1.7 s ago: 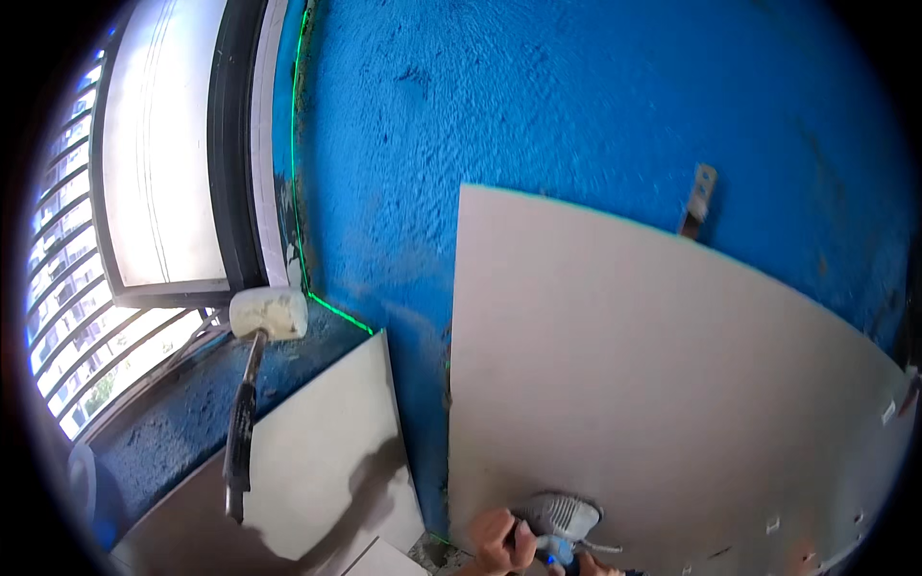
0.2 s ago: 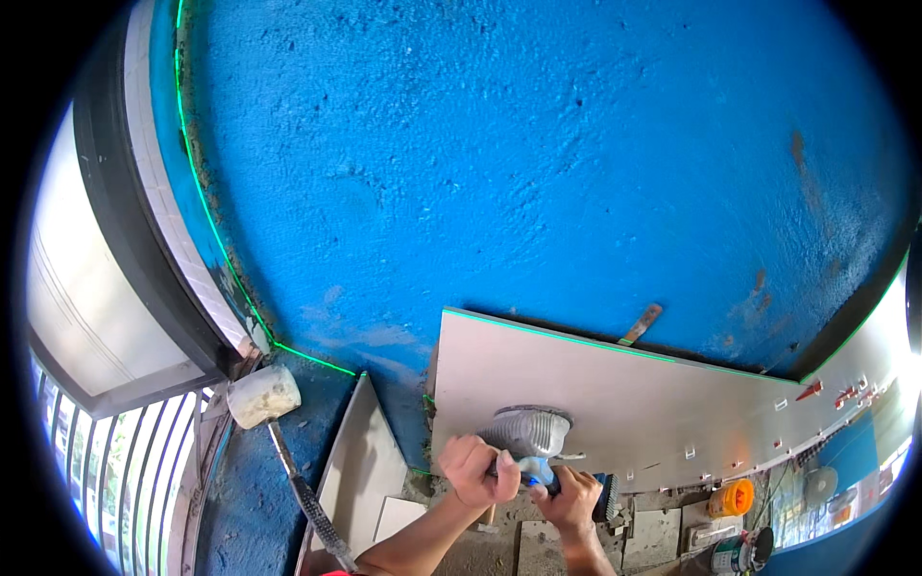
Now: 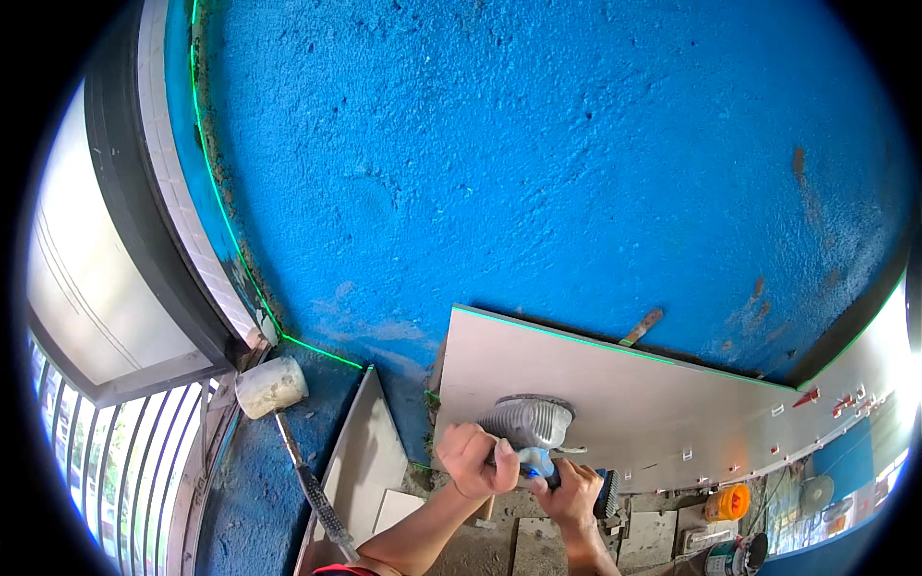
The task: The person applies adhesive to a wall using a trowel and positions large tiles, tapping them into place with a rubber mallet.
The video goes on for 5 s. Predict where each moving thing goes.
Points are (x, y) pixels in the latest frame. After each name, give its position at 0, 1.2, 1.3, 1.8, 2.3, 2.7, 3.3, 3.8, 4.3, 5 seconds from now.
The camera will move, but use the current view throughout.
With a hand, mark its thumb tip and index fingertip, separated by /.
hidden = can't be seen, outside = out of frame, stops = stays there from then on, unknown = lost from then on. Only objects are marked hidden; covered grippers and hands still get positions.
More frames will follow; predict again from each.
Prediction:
blue and grey tile vibrator: (533, 446) (608, 448) (608, 447) (644, 437) (655, 437) (645, 445) (589, 565) outside outside outside
left hand: (503, 442)/(492, 455) (614, 443)/(596, 456) (621, 446)/(604, 455) (676, 436)/(657, 444) (681, 429)/(667, 444) (677, 437)/(667, 453) (546, 546)/(526, 539) outside outside outside
right hand: (527, 477)/(554, 473) (584, 472)/(596, 471) (584, 473)/(594, 473) (609, 467)/(611, 457) (620, 464)/(621, 449) (611, 468)/(609, 452) (593, 568)/(592, 573) outside outside outside

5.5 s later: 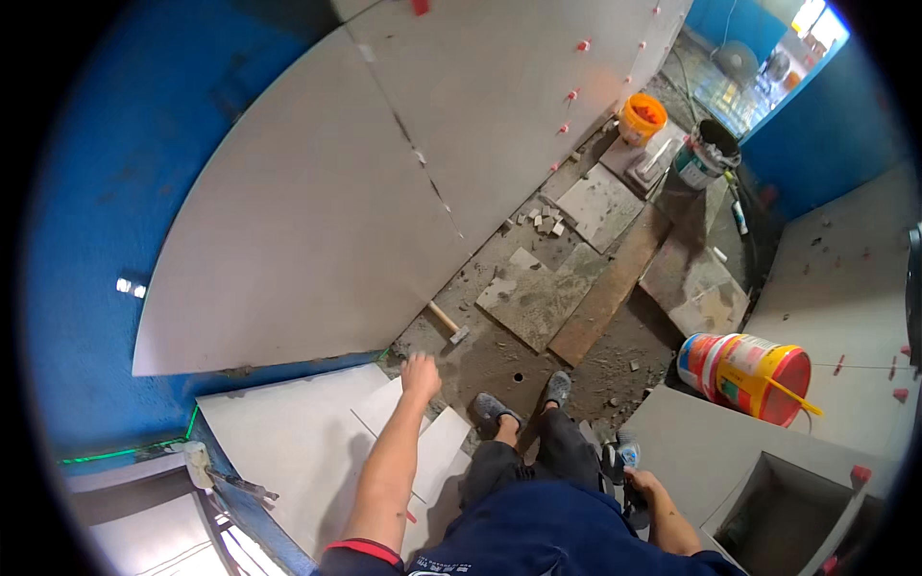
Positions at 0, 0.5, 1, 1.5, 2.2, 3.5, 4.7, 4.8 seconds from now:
blue and grey tile vibrator: (624, 464) (630, 460) (594, 474) (629, 472) (734, 506) hidden (771, 492) (771, 492)
left hand: (431, 375)/(428, 367) (435, 256)/(437, 238) (421, 253)/(439, 236) (420, 343)/(414, 334) (467, 338)/(460, 331) (480, 375)/(477, 382) (469, 302)/(459, 307) (466, 318)/(456, 325)
right hand: (623, 467)/(626, 481) (625, 475)/(628, 482) (589, 482)/(591, 491) (588, 496)/(582, 504) (755, 505)/(756, 500) (670, 418)/(666, 427) (650, 418)/(648, 424) (654, 413)/(652, 419)

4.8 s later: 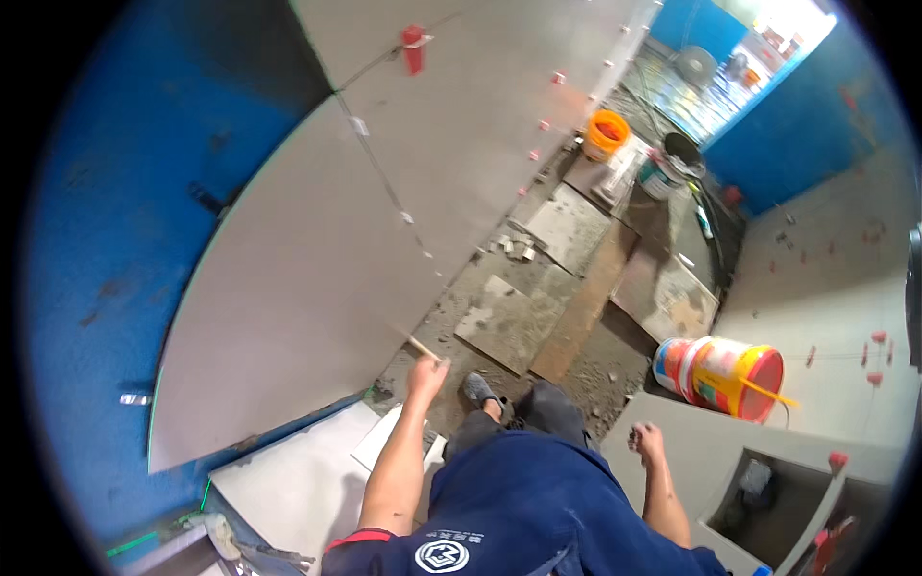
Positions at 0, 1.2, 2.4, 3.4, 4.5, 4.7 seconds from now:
green-handled trowel: hidden (678, 181) (678, 181) (686, 188) (569, 241) (505, 289)
left hand: (449, 363)/(439, 369) (494, 450)/(495, 446) (511, 404)/(510, 410) (560, 351)/(548, 363) (567, 435)/(568, 436) (548, 474)/(549, 473)
right hand: (635, 425)/(634, 429) (586, 264)/(581, 263) (672, 222)/(680, 224) (682, 210)/(686, 214) (575, 232)/(588, 247) (515, 273)/(533, 283)

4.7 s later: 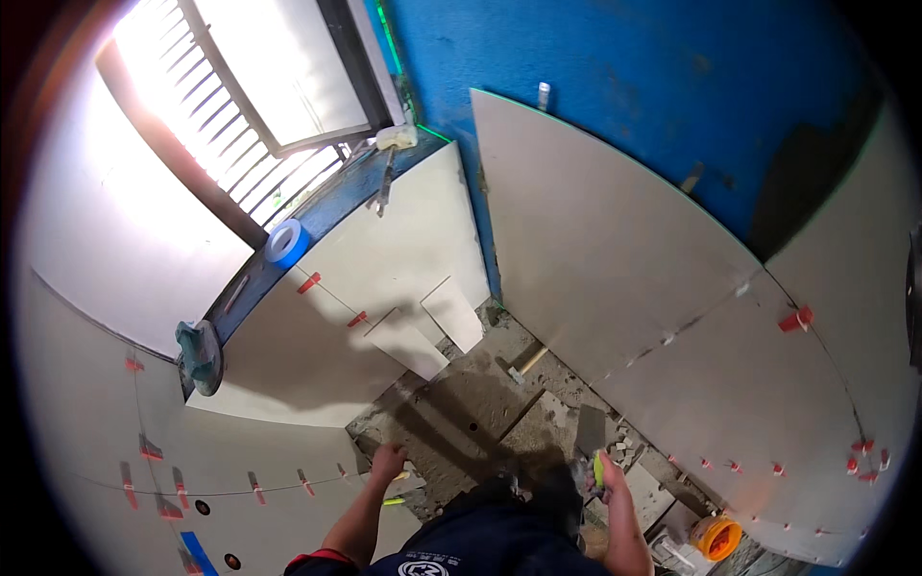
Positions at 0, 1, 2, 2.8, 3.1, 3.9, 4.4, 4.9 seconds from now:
green-handled trowel: (592, 439) (482, 300) (475, 291) (472, 257) (468, 251) (461, 226) (449, 204) (444, 181)
left hand: (406, 451)/(405, 452) (352, 175)/(346, 157) (354, 179)/(350, 160) (357, 182)/(352, 159) (359, 182)/(352, 160) (363, 182)/(356, 158) stops
right hand: (606, 449)/(593, 465) (490, 302)/(485, 312) (484, 280)/(476, 287) (460, 267)/(457, 274) (451, 260)/(449, 268) (438, 237)/(439, 252) (430, 214)/(427, 228) (421, 193)/(420, 205)

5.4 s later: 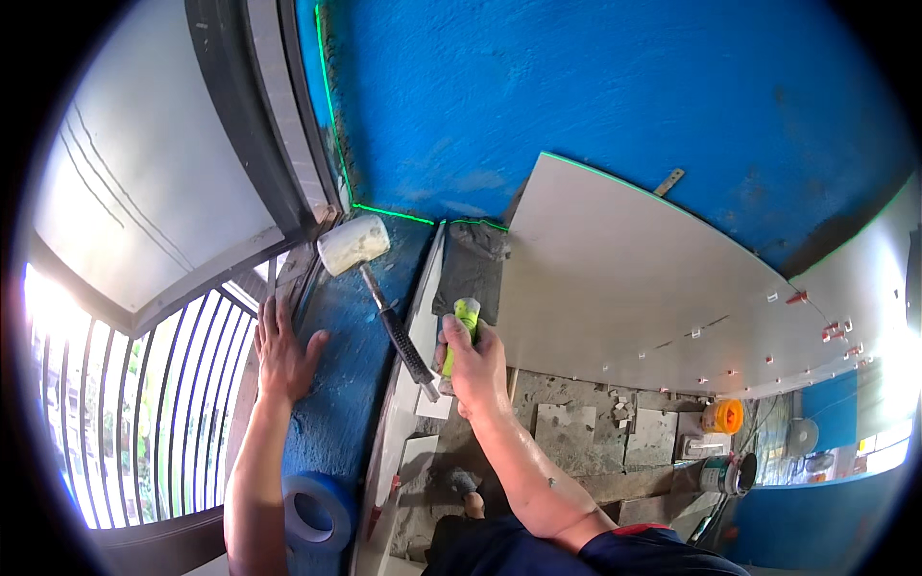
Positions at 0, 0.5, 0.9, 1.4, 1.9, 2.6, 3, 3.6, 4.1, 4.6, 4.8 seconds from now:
green-handled trowel: (470, 281) (480, 266) (506, 240) (673, 145) (697, 134) (695, 125) (737, 227) (440, 377) (508, 297) (557, 404) (507, 388)
right hand: (451, 316)/(446, 339) (447, 302)/(448, 329) (485, 356)/(511, 335) (755, 209)/(725, 208) (767, 208)/(746, 212) (736, 214)/(741, 198) (737, 319)/(726, 316) (487, 413)/(488, 412) (540, 362)/(542, 362) (582, 453)/(584, 457) (530, 441)/(533, 447)

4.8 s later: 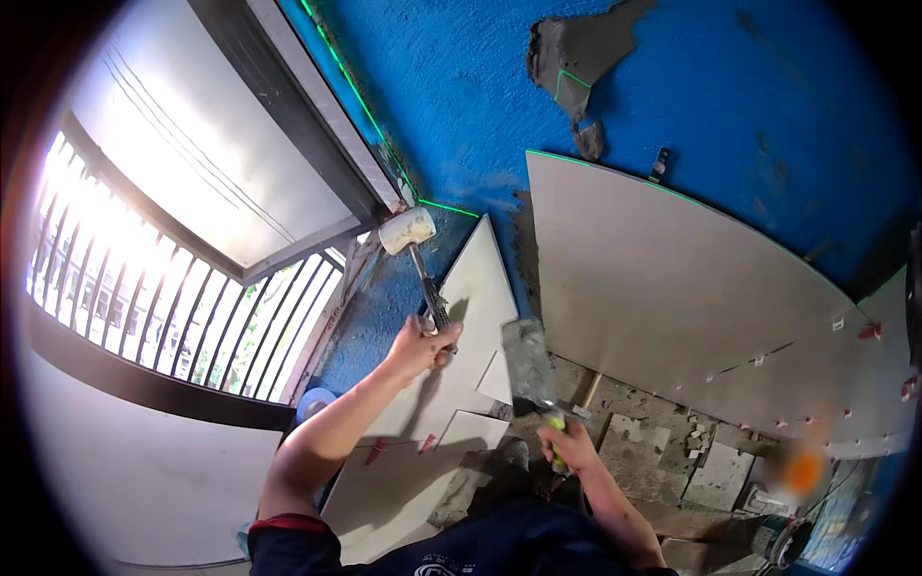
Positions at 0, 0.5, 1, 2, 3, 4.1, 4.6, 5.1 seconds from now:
green-handled trowel: (533, 374) (464, 334) (484, 322) (428, 334) (427, 317) (402, 332) (399, 322) (497, 210)
white rubber mallet: (419, 264) (413, 259) (408, 259) (382, 271) (397, 271) stops
left hand: (458, 327)/(432, 338) (443, 327)/(436, 324) (436, 337)/(424, 332) (378, 347)/(364, 323) (377, 266)/(372, 269) (378, 259)/(373, 268) stops
right hand: (541, 430)/(544, 438) (467, 398)/(472, 406) (511, 384)/(521, 380) (448, 298)/(472, 329) (441, 274)/(475, 300) (406, 357)/(449, 364) (406, 347)/(444, 356) (536, 299)/(553, 281)

